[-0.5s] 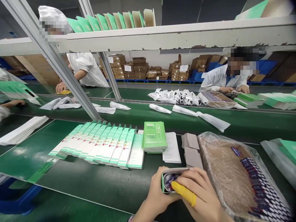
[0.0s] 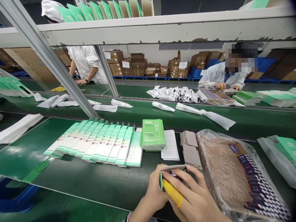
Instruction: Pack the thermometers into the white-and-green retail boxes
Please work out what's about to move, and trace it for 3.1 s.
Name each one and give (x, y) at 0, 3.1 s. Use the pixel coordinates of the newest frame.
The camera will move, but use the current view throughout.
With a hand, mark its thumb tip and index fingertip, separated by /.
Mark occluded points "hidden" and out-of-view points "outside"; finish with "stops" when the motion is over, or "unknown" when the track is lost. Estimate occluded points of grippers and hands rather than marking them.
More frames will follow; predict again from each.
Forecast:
white-and-green retail box: (172, 177) (181, 114)
right hand: (175, 192)/(166, 189) (189, 114)/(191, 113)

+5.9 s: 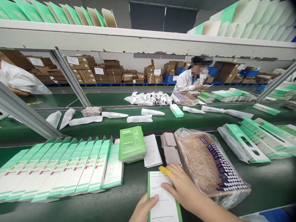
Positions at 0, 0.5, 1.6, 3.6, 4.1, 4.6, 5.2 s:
green instruction booklet: (176, 200) (170, 193) (173, 191) hidden hidden (146, 190) (170, 180)
white paper leaflet: (163, 197) (158, 195) (165, 198) hidden hidden (160, 215) (158, 209)
small grey pouch: hidden (168, 139) (162, 177) hidden hidden (157, 192) hidden
thermometer in white sleeve: hidden hidden hidden hidden hidden (172, 194) (166, 199)
left hand: (158, 192)/(162, 187) (153, 190)/(153, 186) (160, 174)/(161, 166) unknown
right hand: (163, 184)/(159, 172) (170, 140)/(172, 134) (162, 168)/(157, 160) unknown

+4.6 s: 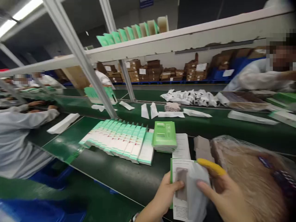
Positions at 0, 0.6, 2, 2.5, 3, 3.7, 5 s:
green instruction booklet: (172, 176) (199, 178) hidden hidden (198, 195) (199, 175) hidden
white paper leaflet: (182, 204) (181, 197) hidden hidden hidden hidden hidden
thermometer in white sleeve: (199, 191) (192, 193) hidden hidden (217, 191) (206, 171) (183, 190)
white-and-green retail box: (91, 134) (91, 134) (87, 134) (78, 152) (172, 180) (180, 185) (181, 192)
left hand: (186, 182)/(183, 171) (184, 178)/(189, 170) (92, 130)/(92, 131) (66, 155)/(77, 149) (167, 204)/(158, 171) (173, 193)/(169, 173) (194, 200)/(184, 178)
right hand: (200, 178)/(201, 163) (194, 173)/(204, 159) unknown

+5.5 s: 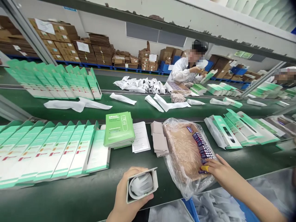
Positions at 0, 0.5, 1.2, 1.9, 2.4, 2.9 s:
thermometer in white sleeve: (141, 184) (146, 181) (144, 186) hidden hidden hidden
white-and-green retail box: (142, 185) (139, 194) (143, 190) (142, 185) (144, 187) (144, 190)
pair of blue batteries: (203, 171) (171, 176) (153, 182) (148, 185) hidden hidden
left hand: (150, 192)/(141, 173) (160, 195)/(147, 171) (160, 194)/(149, 173) (142, 186)/(144, 174) (148, 200)/(146, 197) (147, 205)/(145, 197)
right hand: (213, 172)/(201, 172) (184, 178)/(181, 171) (160, 197)/(153, 195) (153, 180)/(149, 165) (155, 194)/(148, 176) (157, 193)/(150, 186)

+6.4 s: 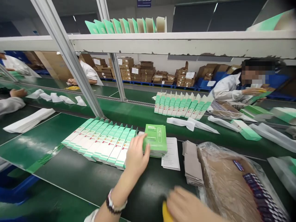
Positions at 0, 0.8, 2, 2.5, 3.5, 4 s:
green instruction booklet: (155, 137) (160, 172) (189, 212) (180, 198) (167, 176) hidden
white paper leaflet: (171, 154) (180, 171) (175, 204) (168, 197) (180, 199) hidden
small grey pouch: (190, 149) (190, 149) (190, 149) (192, 144) (178, 181) hidden
thermometer in white sleeve: (181, 123) (181, 123) (181, 123) (181, 123) (181, 123) (229, 126)
left hand: (149, 145)/(148, 136) (152, 169)/(150, 159) (174, 204)/(177, 197) (169, 191)/(166, 183) (175, 177)/(174, 169) unknown
right hand: (165, 202)/(163, 197) (196, 195)/(184, 180) (192, 147)/(192, 141) (193, 140)/(196, 138) (176, 174)/(172, 157) (214, 120)/(216, 118)

